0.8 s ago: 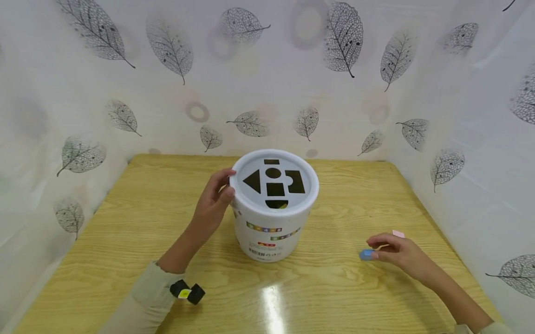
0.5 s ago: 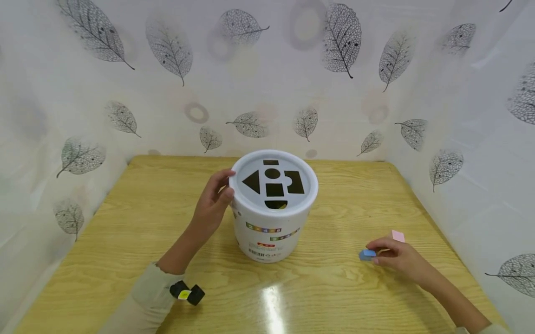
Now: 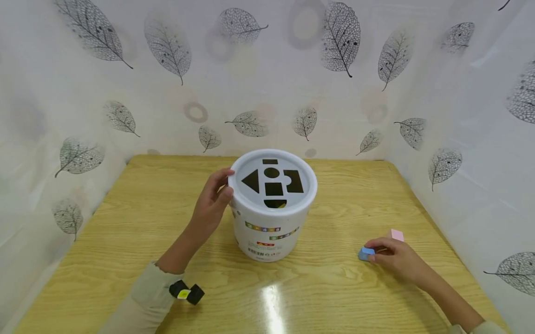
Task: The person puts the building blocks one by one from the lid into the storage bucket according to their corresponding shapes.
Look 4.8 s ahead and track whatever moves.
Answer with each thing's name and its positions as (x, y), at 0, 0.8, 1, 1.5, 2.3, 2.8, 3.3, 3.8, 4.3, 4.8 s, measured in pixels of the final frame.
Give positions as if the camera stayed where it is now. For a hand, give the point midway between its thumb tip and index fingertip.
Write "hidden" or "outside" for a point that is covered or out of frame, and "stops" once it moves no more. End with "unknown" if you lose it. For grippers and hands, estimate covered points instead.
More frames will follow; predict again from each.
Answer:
blue rectangular block: (366, 253) (355, 213) (350, 194) (325, 162) (276, 155) (270, 156) hidden hidden hidden hidden
right hand: (368, 252) (357, 211) (353, 192) (326, 160) (275, 152) (268, 155) (272, 153) (309, 158) (356, 185) (390, 216)

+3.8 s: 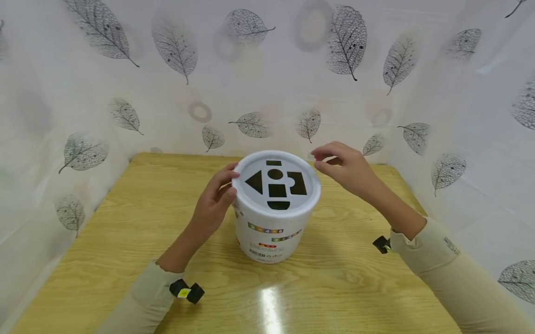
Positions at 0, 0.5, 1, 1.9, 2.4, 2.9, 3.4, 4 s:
pink cube block: (398, 242) (398, 242) (398, 242) (398, 241) (391, 230) (365, 198) (325, 172) (282, 180)
right hand: (314, 160) (360, 188) (393, 221) (396, 240) (391, 228) (366, 198) (325, 171) (282, 179)

